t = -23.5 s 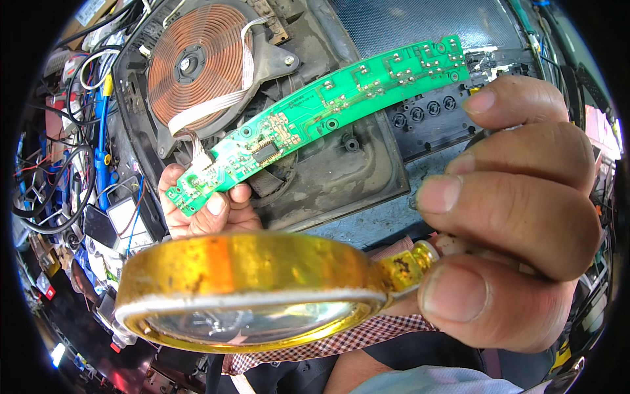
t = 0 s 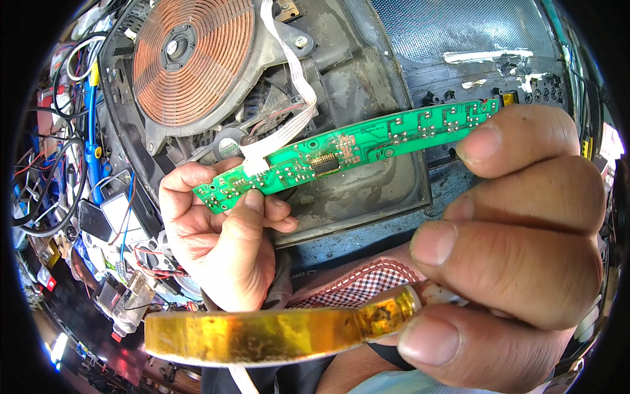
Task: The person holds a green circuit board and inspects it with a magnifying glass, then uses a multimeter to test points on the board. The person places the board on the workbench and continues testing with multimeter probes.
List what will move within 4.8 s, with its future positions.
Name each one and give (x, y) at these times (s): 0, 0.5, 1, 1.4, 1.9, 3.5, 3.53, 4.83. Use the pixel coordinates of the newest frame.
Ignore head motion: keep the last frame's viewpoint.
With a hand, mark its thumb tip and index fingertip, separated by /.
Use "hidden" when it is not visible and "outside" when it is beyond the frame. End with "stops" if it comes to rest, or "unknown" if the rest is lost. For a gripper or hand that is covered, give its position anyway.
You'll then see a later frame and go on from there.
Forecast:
long green circuit board: (360, 144) (359, 143) (369, 139) (372, 143) (374, 140) stops
left hand: (247, 195)/(194, 165) (246, 194)/(196, 169) (239, 201)/(194, 149) (244, 204)/(194, 148) (241, 203)/(198, 149) (191, 221)/(188, 160) (191, 222)/(188, 162) (227, 198)/(200, 160)

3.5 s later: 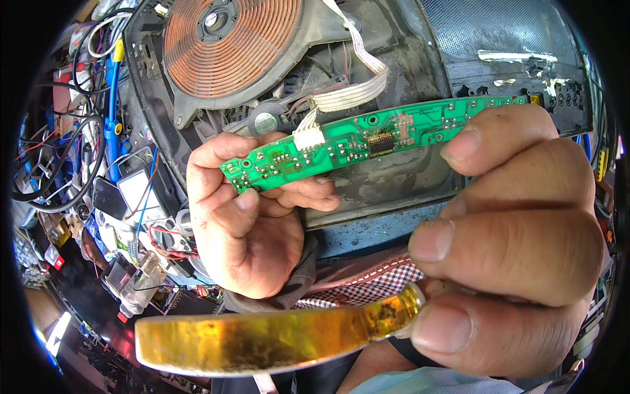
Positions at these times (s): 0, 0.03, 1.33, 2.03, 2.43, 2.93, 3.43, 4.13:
left hand: (220, 194)/(222, 132) (220, 195)/(221, 134) (261, 173)/(234, 133) (257, 174)/(231, 132) (266, 176)/(232, 132) (285, 179)/(232, 135) stops

